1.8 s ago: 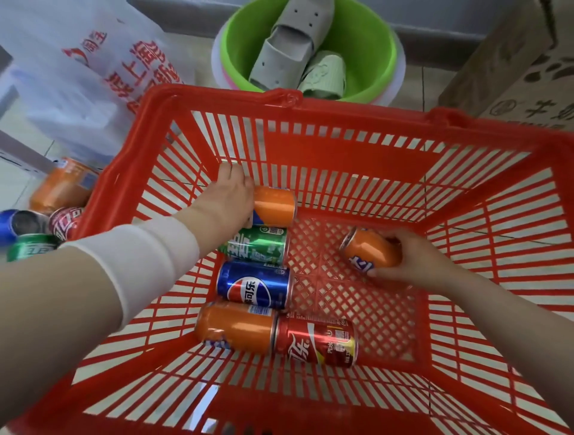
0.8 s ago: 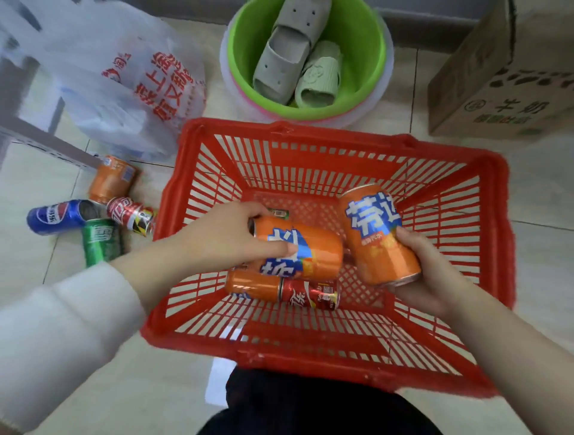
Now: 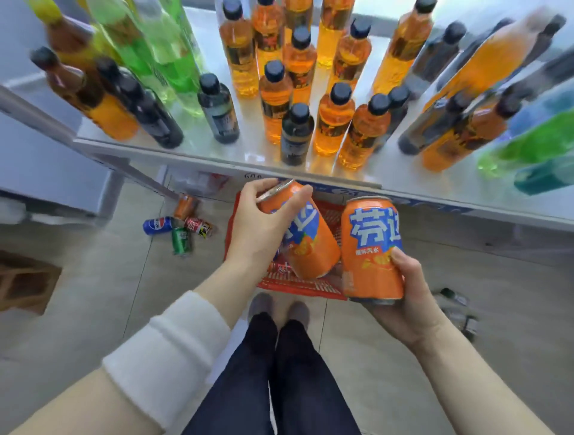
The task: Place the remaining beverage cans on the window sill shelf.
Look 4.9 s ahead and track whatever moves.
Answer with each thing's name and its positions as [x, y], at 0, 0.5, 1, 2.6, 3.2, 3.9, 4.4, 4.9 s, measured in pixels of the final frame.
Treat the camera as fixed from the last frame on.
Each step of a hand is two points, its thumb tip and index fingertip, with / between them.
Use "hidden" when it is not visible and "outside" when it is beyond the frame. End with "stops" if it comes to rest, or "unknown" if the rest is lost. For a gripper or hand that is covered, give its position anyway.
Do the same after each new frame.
orange Fanta can: [300, 230] [300, 187] outside outside outside outside outside outside
orange Fanta can: [371, 249] [392, 237] [546, 80] outside outside outside outside outside
left hand: [320, 191]/[286, 180] [356, 148]/[297, 109] unknown
right hand: [393, 251]/[342, 239] [512, 318]/[351, 234] unknown

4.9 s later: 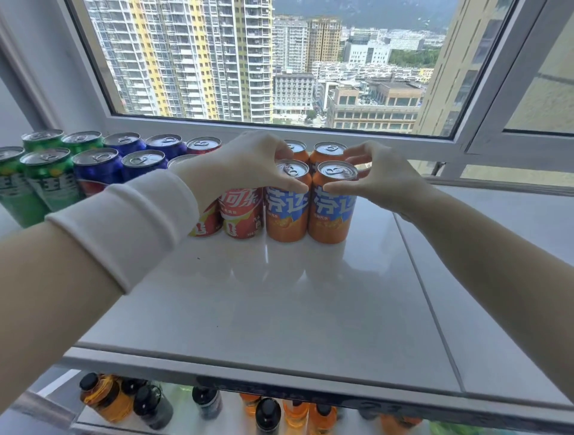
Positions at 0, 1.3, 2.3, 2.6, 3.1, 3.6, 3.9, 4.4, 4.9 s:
orange Fanta can: [288, 203] [287, 200] [305, 183] [305, 183] [305, 183] hidden hidden hidden hidden
orange Fanta can: [333, 203] [330, 201] [341, 190] [341, 190] [341, 190] hidden hidden hidden hidden
left hand: [308, 186]/[294, 156] [304, 190]/[290, 156] [262, 271]/[253, 217] outside/[169, 360] outside unknown
right hand: [321, 184]/[341, 152] [328, 192]/[346, 163] [310, 288]/[363, 241] outside/[306, 386] outside outside outside outside outside

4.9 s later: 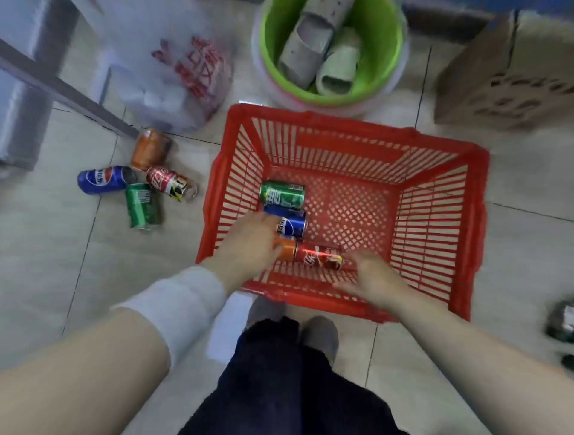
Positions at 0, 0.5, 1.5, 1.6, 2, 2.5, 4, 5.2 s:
green Sprite can: [283, 195] [287, 195] [306, 227] [304, 236] hidden hidden hidden hidden
red Coca-Cola can: [320, 257] [314, 253] [381, 222] [400, 226] hidden hidden hidden hidden
left hand: [282, 238]/[279, 214] [287, 203]/[287, 175] [316, 210]/[310, 218] [314, 212]/[302, 220] unknown
right hand: [330, 281]/[337, 249] [312, 268]/[313, 235] [384, 228]/[359, 220] [418, 241]/[365, 221] unknown

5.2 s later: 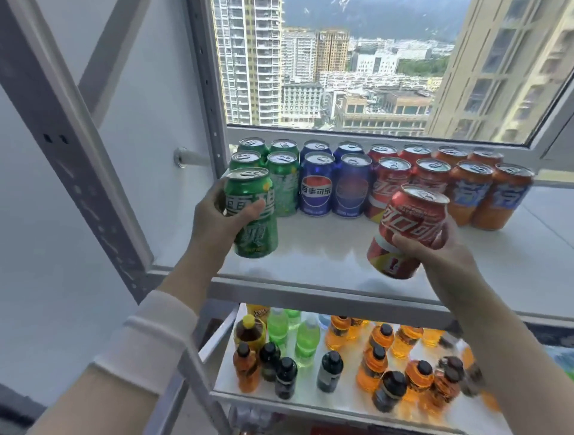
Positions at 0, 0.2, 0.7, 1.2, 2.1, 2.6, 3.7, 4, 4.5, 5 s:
green Sprite can: [251, 213] [241, 201] [243, 203] [244, 203] [243, 203] [243, 203] [241, 200] [241, 200] [241, 200] hidden
red Coca-Cola can: [406, 231] [400, 217] [395, 214] [392, 210] [396, 211] [397, 212] [386, 209] [386, 209] [386, 209] hidden
left hand: [268, 205]/[250, 181] [248, 197]/[233, 172] [251, 202]/[234, 172] [251, 204]/[239, 171] [256, 218]/[226, 184] [256, 218]/[227, 183] [327, 300]/[292, 258] [415, 419]/[374, 357] outside outside
right hand: [387, 248]/[406, 211] [384, 226]/[404, 195] [380, 223]/[402, 193] [385, 219]/[403, 191] [383, 220]/[411, 197] [385, 221]/[411, 198] [444, 327]/[486, 278] outside/[548, 395] outside outside

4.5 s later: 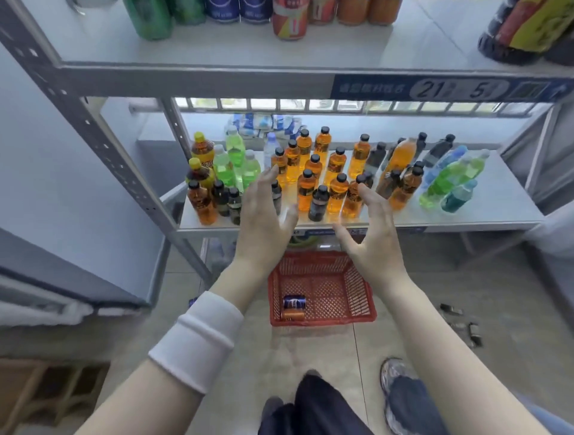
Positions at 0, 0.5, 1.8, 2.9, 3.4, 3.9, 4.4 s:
blue Pepsi can: [294, 302] [294, 302] [296, 299] [320, 281] [337, 274] [354, 239] [360, 201]
orange Fanta can: [293, 315] [293, 315] [297, 312] [302, 301] [318, 287] [322, 251] [313, 212]
left hand: [294, 201]/[275, 166] [312, 234]/[299, 210] [291, 316]/[288, 308] [304, 309]/[296, 301] [317, 296]/[308, 287] [314, 256]/[302, 256] [304, 203]/[292, 208]
right hand: [331, 221]/[356, 185] [343, 244]/[354, 218] [300, 305]/[295, 293] [319, 288]/[322, 283] [337, 287]/[338, 277] [351, 249]/[351, 245] [350, 216]/[353, 205]

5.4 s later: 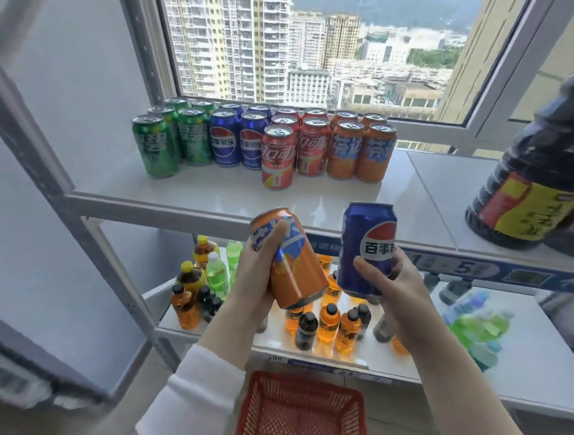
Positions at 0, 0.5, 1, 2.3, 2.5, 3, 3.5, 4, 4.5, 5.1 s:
blue Pepsi can: [367, 250] [327, 208] [258, 162] [325, 157] [325, 156] [301, 151] [217, 146] [213, 145] [212, 143] [190, 121]
orange Fanta can: [288, 258] [253, 215] [200, 155] [215, 149] [215, 149] [208, 153] [152, 163] [157, 165] [161, 165] [166, 141]
left hand: [293, 225]/[291, 226] [259, 192]/[250, 184] [211, 147]/[199, 127] [225, 143]/[210, 123] [225, 143]/[208, 121] [223, 153]/[198, 127] [170, 169]/[141, 133] [173, 172]/[147, 138] [175, 173]/[150, 138] [177, 151]/[161, 113]
right hand: [353, 267]/[360, 241] [315, 227]/[327, 206] [247, 190]/[287, 168] [320, 185]/[348, 161] [319, 183]/[348, 160] [294, 183]/[325, 153] [207, 170]/[239, 142] [203, 168]/[238, 144] [200, 164]/[237, 142] [236, 148]/[246, 140]

